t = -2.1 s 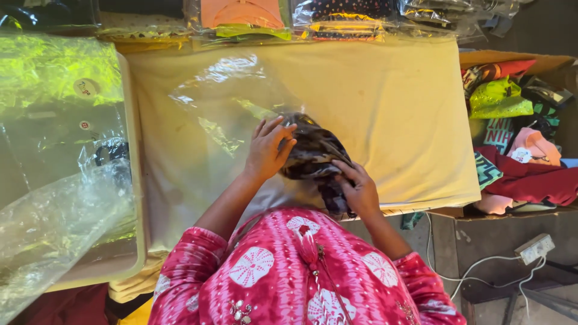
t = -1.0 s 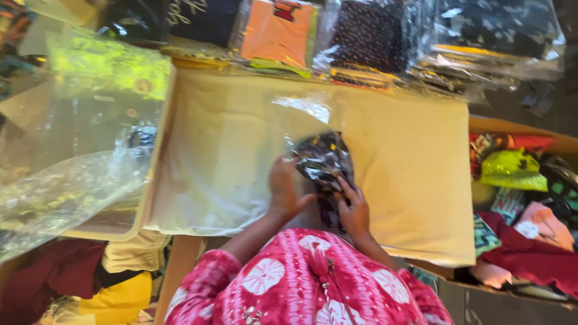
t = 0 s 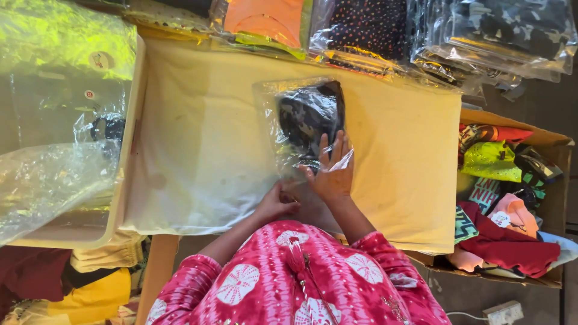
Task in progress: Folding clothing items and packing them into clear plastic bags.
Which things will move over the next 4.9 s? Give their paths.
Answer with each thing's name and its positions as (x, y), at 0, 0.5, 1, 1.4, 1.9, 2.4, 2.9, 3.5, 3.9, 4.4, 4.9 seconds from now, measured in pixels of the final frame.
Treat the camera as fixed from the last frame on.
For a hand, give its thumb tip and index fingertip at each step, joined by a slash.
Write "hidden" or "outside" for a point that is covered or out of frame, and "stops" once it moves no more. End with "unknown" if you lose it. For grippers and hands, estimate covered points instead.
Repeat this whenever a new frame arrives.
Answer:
camouflage garment: (310, 122) (311, 132) (312, 128) (311, 133) (310, 136) (308, 137) (313, 133) (310, 129) (309, 128) (308, 127) (308, 123)
left hand: (297, 205)/(292, 181) (295, 206)/(290, 185) (291, 208)/(285, 183) (288, 209)/(285, 191) (287, 212)/(289, 201) (282, 214)/(283, 208) (278, 196)/(263, 191) (286, 196)/(282, 159) (296, 196)/(292, 159) (303, 191)/(294, 155) (297, 198)/(294, 163)
right hand: (303, 165)/(325, 134) (298, 174)/(304, 147) (297, 167)/(312, 139) (288, 131)/(296, 108) (278, 159)/(287, 132) (278, 160)/(287, 136) (291, 201)/(301, 167) (311, 189)/(314, 174) (308, 190)/(315, 189) (306, 183)/(306, 186) (326, 176)/(324, 168)

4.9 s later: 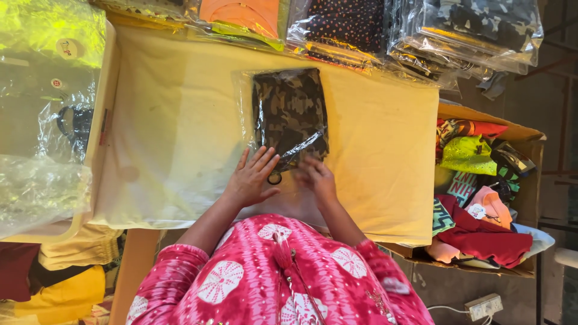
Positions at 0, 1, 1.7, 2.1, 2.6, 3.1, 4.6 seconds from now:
camouflage garment: (290, 115) (285, 122) (285, 122) (285, 122) (287, 124) (291, 125) outside
clear plastic bag: (285, 126) (280, 132) (281, 135) (282, 124) (284, 126) (287, 127) outside
left hand: (279, 190)/(276, 155) (243, 185)/(257, 176) (243, 186)/(248, 179) (246, 175)/(243, 173) (243, 170)/(241, 170) (265, 183)/(277, 172) (226, 193)/(227, 182)
right hand: (309, 168)/(307, 161) (331, 180)/(320, 168) (329, 185)/(320, 174) (328, 167)/(328, 162) (326, 155)/(325, 158) (326, 154)/(328, 156) (492, 18)/(484, 16)

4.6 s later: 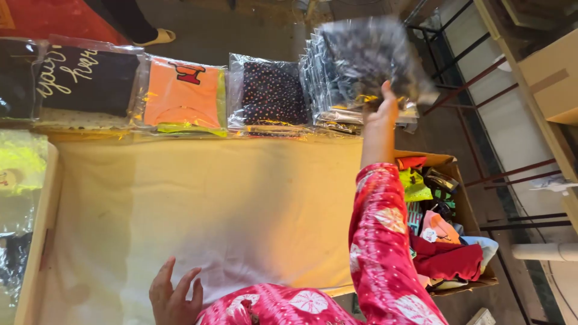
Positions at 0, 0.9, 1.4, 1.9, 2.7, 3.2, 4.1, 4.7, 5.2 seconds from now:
pale grey-green garment: hidden hidden hidden hidden (386, 181) (386, 181) (386, 181) (377, 207) (431, 170)
maroon garment: (444, 260) (444, 260) (444, 260) (444, 260) (444, 260) (440, 223) (425, 237) stops
left hand: (196, 280)/(196, 269) (201, 276)/(200, 264) (200, 291)/(197, 280) (200, 290)/(195, 280) (214, 276)/(202, 252) (197, 273)/(185, 255) (188, 282)/(171, 258) (182, 296)/(166, 270) (183, 289)/(162, 264)
right hand: (389, 79)/(383, 77) (376, 95)/(382, 83) unknown

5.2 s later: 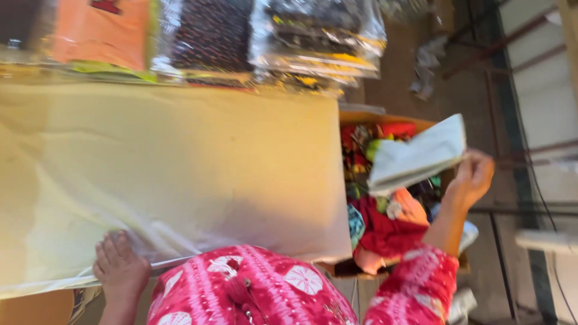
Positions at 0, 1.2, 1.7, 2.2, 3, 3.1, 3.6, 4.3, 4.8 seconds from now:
pale grey-green garment: (420, 158) (435, 137) (415, 166) stops
maroon garment: (388, 230) (388, 230) (410, 219) (427, 179) (433, 204) stops
mint green printed t-shirt: (397, 166) (397, 166) (397, 166) (397, 166) (408, 192) (393, 189) (287, 174) (195, 197) (197, 192)
left hand: (141, 258)/(120, 232) (147, 241)/(128, 217) (149, 236)/(130, 213) (148, 235)/(130, 212) (179, 243)/(153, 227) (179, 245)/(154, 228) (228, 234)/(201, 196) (178, 246)/(177, 243) (175, 213)/(134, 195)
right hand: (466, 159)/(466, 159) (492, 138)/(494, 139) (373, 207)/(384, 197) (480, 140)/(491, 149) (421, 187)/(421, 185) unknown

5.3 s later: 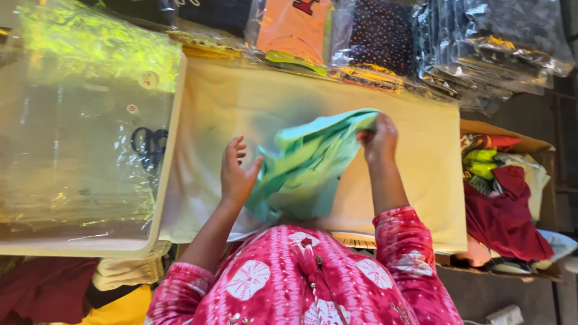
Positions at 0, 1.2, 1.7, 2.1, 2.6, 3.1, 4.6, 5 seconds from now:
mint green printed t-shirt: (307, 162) (324, 138) (314, 162) (308, 121) (337, 103) (324, 158) (313, 162) (313, 160)
left hand: (262, 161)/(239, 137) (334, 197)/(323, 163) (321, 191)/(345, 161) (234, 76)/(248, 63) (235, 139)/(247, 134) (238, 216)/(246, 212) (263, 195)/(250, 177) (263, 192)/(249, 175)
right hand: (377, 114)/(369, 117) (333, 170)/(331, 161) (354, 153)/(347, 146) (424, 86)/(424, 82) (436, 147)/(438, 145) (407, 201)/(403, 198) (406, 181)/(428, 183) (407, 181)/(425, 185)

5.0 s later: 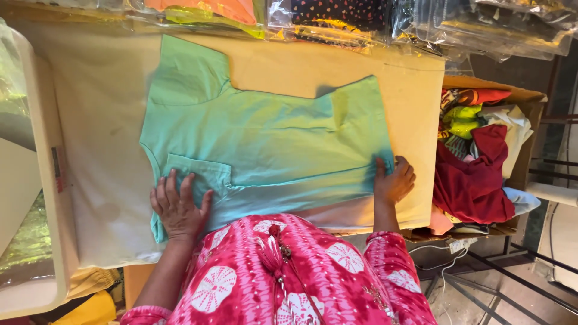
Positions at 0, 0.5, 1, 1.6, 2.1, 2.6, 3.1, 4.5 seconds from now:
mint green printed t-shirt: (268, 144) (265, 154) (268, 159) (284, 171) (264, 166) (272, 167) (278, 170) (246, 160)
left hand: (210, 190)/(190, 174) (205, 86)/(156, 43) (170, 111)/(167, 110) (200, 219)/(210, 208) (164, 162)/(155, 142) (162, 140)/(154, 136) (227, 173)/(210, 147) (255, 187)/(247, 164)
right hand: (377, 157)/(396, 160) (359, 107)/(354, 79) (370, 108)/(372, 102) (379, 167)/(377, 162) (379, 120)/(382, 116) (376, 121)/(381, 114) (341, 144)/(348, 123) (322, 151)/(330, 133)

